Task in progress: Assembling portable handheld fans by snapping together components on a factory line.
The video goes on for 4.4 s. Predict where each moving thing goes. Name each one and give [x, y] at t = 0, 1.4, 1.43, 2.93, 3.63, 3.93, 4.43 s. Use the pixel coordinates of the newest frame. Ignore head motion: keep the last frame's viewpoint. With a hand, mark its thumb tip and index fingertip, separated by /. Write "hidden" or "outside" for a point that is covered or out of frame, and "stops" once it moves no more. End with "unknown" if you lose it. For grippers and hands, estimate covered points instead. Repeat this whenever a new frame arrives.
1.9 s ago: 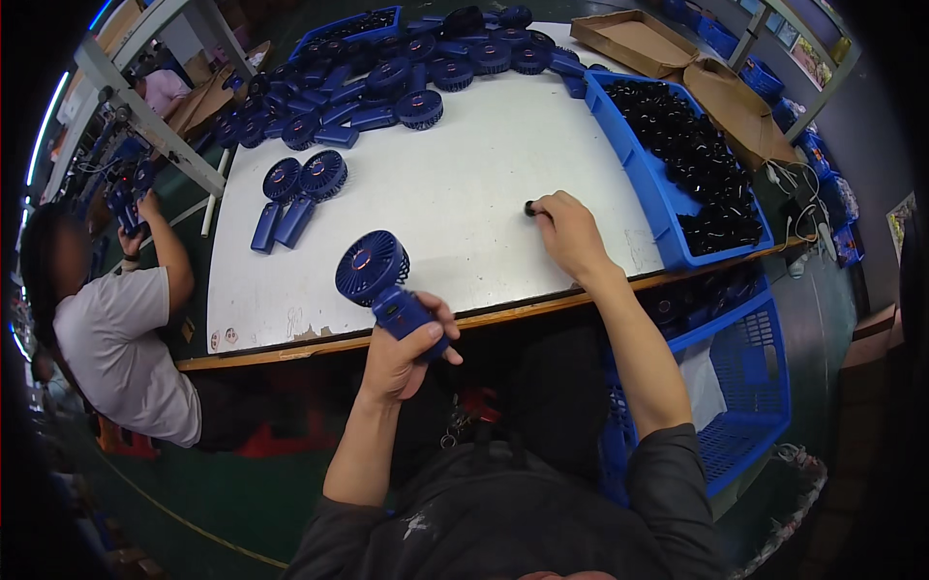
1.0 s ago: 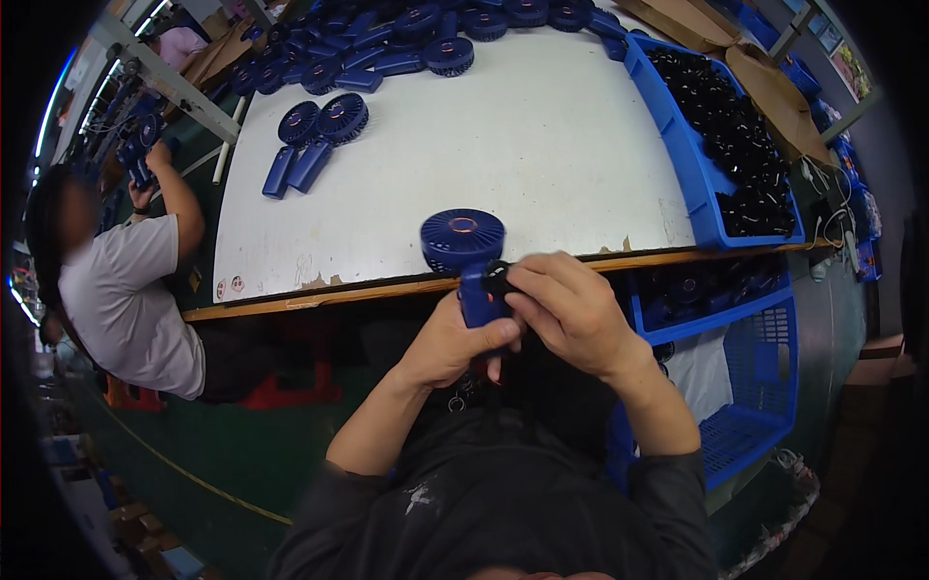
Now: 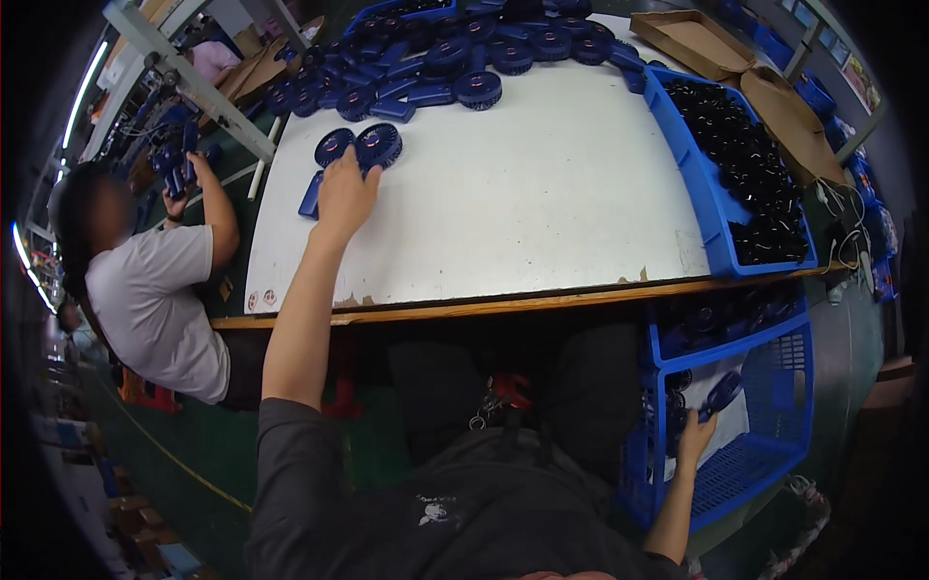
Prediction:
navy handheld fan: [367, 159] [540, 265] [536, 263] [505, 275] [540, 311] [546, 322] [540, 346]
small black plastic clip: hidden hidden hidden [560, 324] [538, 327] [567, 350] hidden
left hand: [377, 170]/[350, 146] [557, 335]/[560, 305] [553, 335]/[556, 306] [552, 328]/[555, 300] [523, 313]/[564, 312] [566, 356]/[575, 322] [549, 368]/[536, 324]
right hand: [690, 410]/[703, 404] [731, 180]/[731, 172] [733, 186]/[733, 178] [572, 338]/[567, 308] [537, 365]/[545, 312] [543, 380]/[577, 313] [542, 404]/[565, 346]

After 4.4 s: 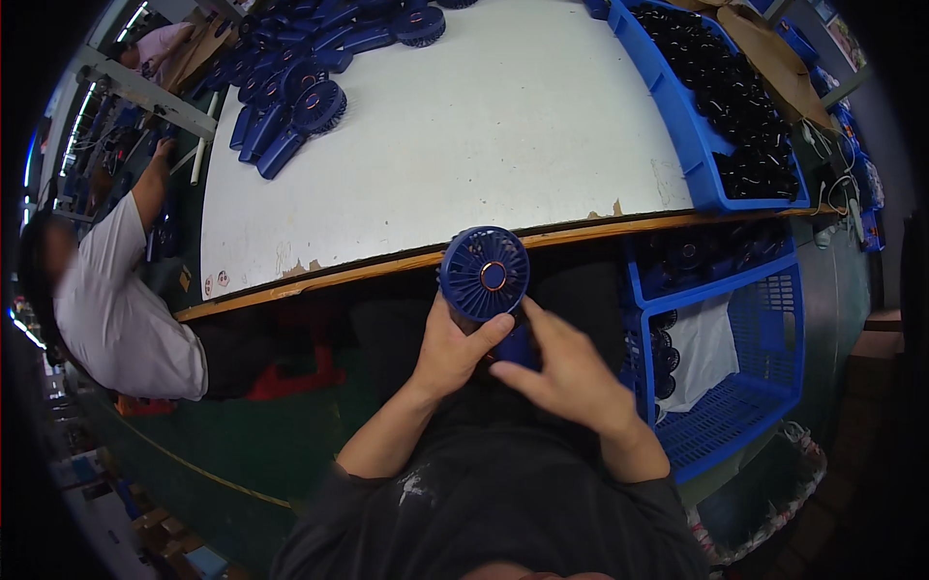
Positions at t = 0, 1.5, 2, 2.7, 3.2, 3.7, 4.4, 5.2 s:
navy handheld fan: [493, 297] [498, 326] [715, 310] [677, 335] hidden hidden hidden hidden
navy handheld fan: [305, 125] [305, 125] [305, 125] [330, 148] [492, 268] [463, 224] [425, 235] [430, 272]
small black plastic clip: hidden hidden hidden hidden hidden hidden [721, 109] [518, 282]
left hand: [509, 320]/[493, 270] [491, 308]/[495, 282] [341, 181]/[312, 146] [352, 172]/[327, 153] [472, 231]/[525, 243] [493, 308]/[497, 262] [482, 291]/[486, 258] [505, 303]/[492, 274]
right hand: [508, 361]/[527, 292] [545, 316]/[532, 285] [689, 340]/[685, 324] [681, 347]/[684, 343] [476, 334]/[493, 300] [718, 121]/[714, 109] [718, 104]/[721, 99] [507, 295]/[516, 280]

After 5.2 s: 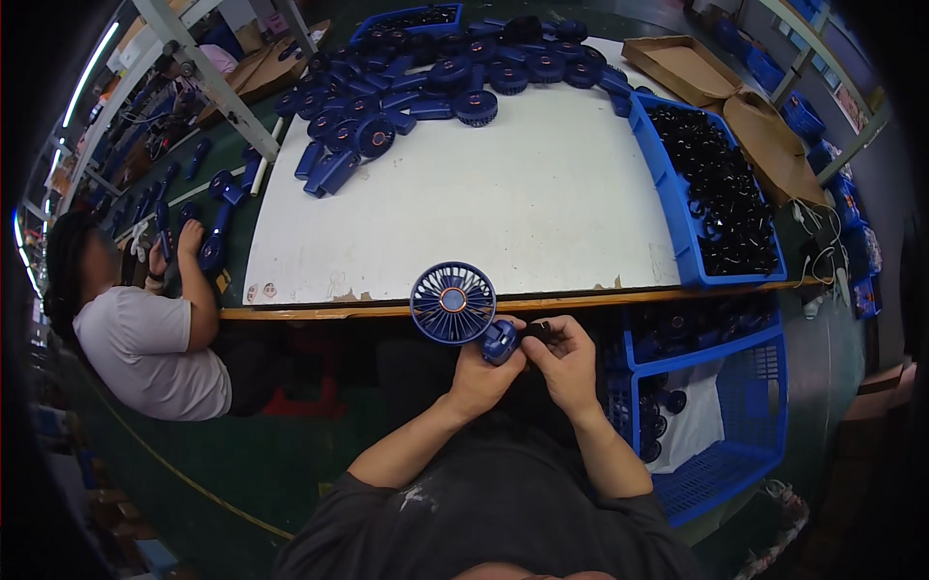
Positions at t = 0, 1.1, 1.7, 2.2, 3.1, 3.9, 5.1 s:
navy handheld fan: [470, 316] [588, 318] [671, 406] hidden hidden hidden hidden
navy handheld fan: [360, 151] [360, 151] [365, 151] [501, 283] [492, 244] [491, 260] [672, 399]
navy handheld fan: hidden hidden hidden [338, 152] [338, 152] [338, 152] [397, 183]
left hand: [525, 347]/[518, 324] [560, 318]/[521, 220] [369, 171]/[350, 149] [488, 257]/[505, 250] [538, 273]/[538, 254] [494, 259]/[525, 264] [423, 205]/[406, 193]
right hand: [528, 341]/[535, 331] [562, 361]/[573, 324] [660, 426]/[666, 431] [501, 331]/[520, 303] [603, 247]/[598, 214] [503, 302]/[504, 247] [660, 405]/[664, 405]

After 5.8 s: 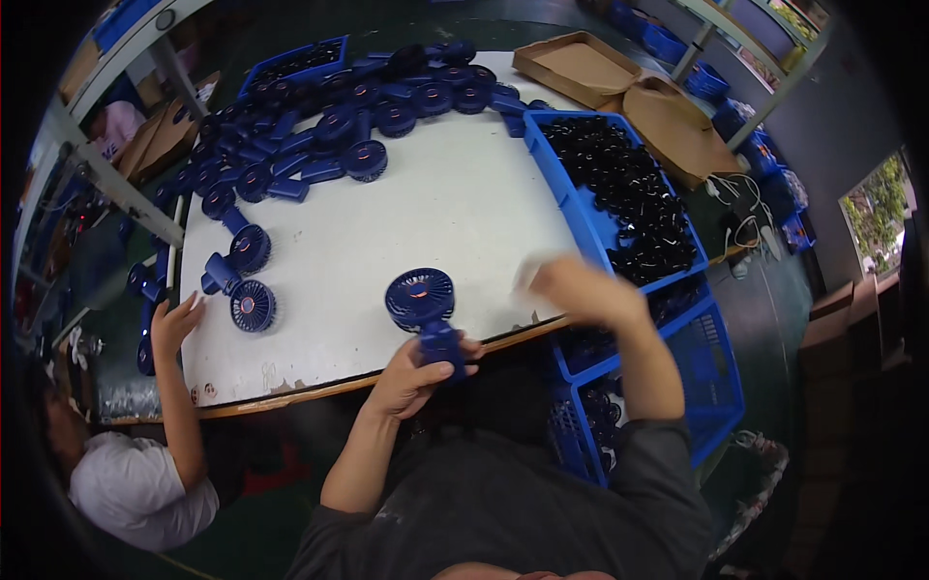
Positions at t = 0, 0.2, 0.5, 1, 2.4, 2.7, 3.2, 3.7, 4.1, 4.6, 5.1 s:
navy handheld fan: [430, 319] [402, 323] [402, 327] [412, 329] [629, 346] hidden hidden hidden hidden hidden hidden
navy handheld fan: [244, 242] [244, 242] [244, 242] [244, 242] [244, 242] [251, 249] [469, 325] [455, 332] [428, 321] [400, 327] [412, 321]
small black plastic clip: hidden hidden [570, 239] [449, 326] hidden hidden hidden hidden hidden hidden hidden
small black plastic clip: hidden hidden hidden hidden hidden hidden hidden hidden hidden [604, 201] [458, 334]
left hand: [448, 368]/[460, 334] [434, 381]/[435, 353] [451, 348]/[449, 329] [457, 359]/[461, 347] [330, 240]/[276, 202] [287, 248]/[249, 213] [425, 296]/[439, 274] [465, 356]/[502, 327] [437, 359]/[465, 320] [450, 377]/[452, 343] [449, 345]/[439, 325]
right hand: [530, 299]/[535, 297] [631, 231]/[630, 226] [568, 260]/[562, 224] [461, 335]/[450, 315] [595, 369]/[607, 349] [616, 418]/[628, 424] [499, 375]/[521, 327] [492, 350]/[497, 338] [615, 218]/[616, 210] [604, 205]/[599, 197] [468, 342]/[449, 328]

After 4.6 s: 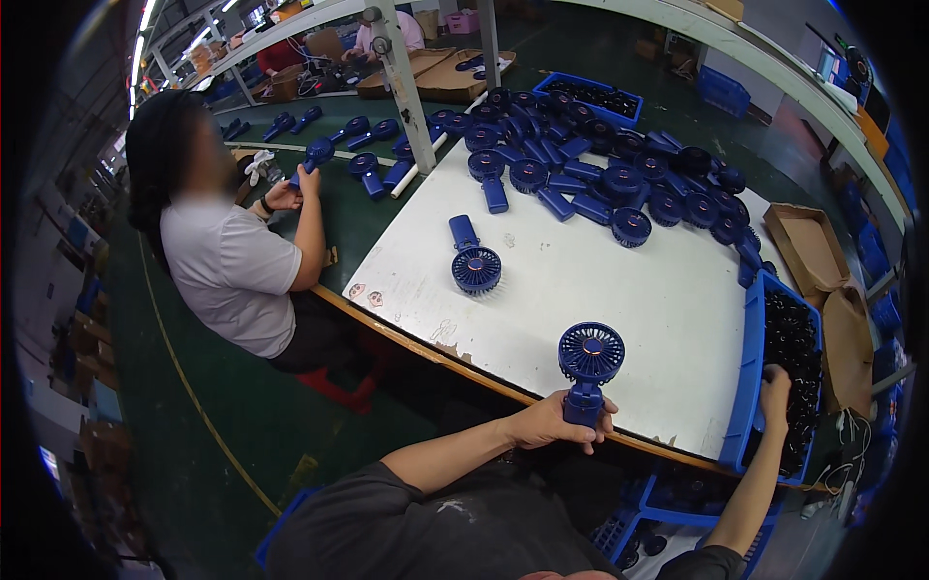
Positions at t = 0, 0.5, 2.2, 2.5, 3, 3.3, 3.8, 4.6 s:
navy handheld fan: [588, 373] [592, 373] [627, 407] [697, 534] [661, 528] hidden hidden hidden
navy handheld fan: [472, 258] [472, 258] [472, 258] [472, 258] [506, 313] [595, 410] [609, 374] [562, 359]
small black plastic clip: [765, 374] [614, 408] hidden hidden hidden hidden hidden hidden
left hand: [595, 434]/[612, 411] [605, 411]/[609, 391] [619, 431]/[622, 405] [449, 247]/[486, 228] [517, 342]/[512, 308] [598, 382]/[604, 384] [603, 431]/[614, 414] [598, 407]/[598, 387]
right hand: [763, 378]/[764, 368] [617, 418]/[612, 398] [584, 441]/[617, 407] [668, 532]/[681, 526] [647, 521]/[652, 518] [559, 449]/[581, 428] [772, 394]/[770, 395] [607, 407]/[613, 396]

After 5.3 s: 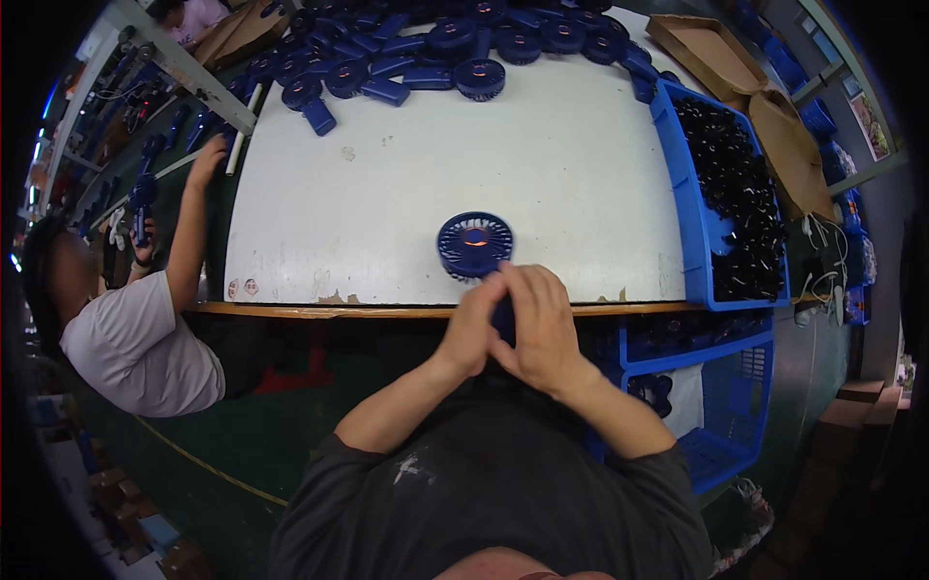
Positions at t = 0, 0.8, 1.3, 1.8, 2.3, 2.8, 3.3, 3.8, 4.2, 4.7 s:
navy handheld fan: [483, 268] [656, 400] hidden hidden hidden hidden hidden hidden hidden hidden
navy handheld fan: [309, 101] [301, 115] [480, 280] [509, 266] [462, 268] [467, 272] [479, 272] [692, 380] [659, 399] hidden
navy handheld fan: [361, 83] [361, 83] [361, 83] [361, 83] [361, 83] [361, 83] [361, 83] [359, 82] [350, 111] [486, 288]
small black plastic clip: hidden hidden hidden hidden [726, 195] [520, 298] hidden hidden hidden hidden
left hand: [503, 283]/[529, 279] [313, 130]/[293, 127] [465, 275]/[459, 239] [508, 319]/[524, 284] [500, 308]/[501, 291] [512, 301]/[517, 285] [484, 270]/[514, 268] [419, 93]/[400, 78] [366, 137]/[334, 115] [475, 249]/[473, 236]
right hand: [497, 320]/[509, 268] [643, 413]/[649, 413] [485, 333]/[493, 304] [652, 236]/[653, 233] [725, 209]/[728, 189] [530, 304]/[524, 279] [496, 315]/[500, 263] [665, 386]/[678, 379] [644, 407]/[650, 403] [483, 338]/[499, 311]

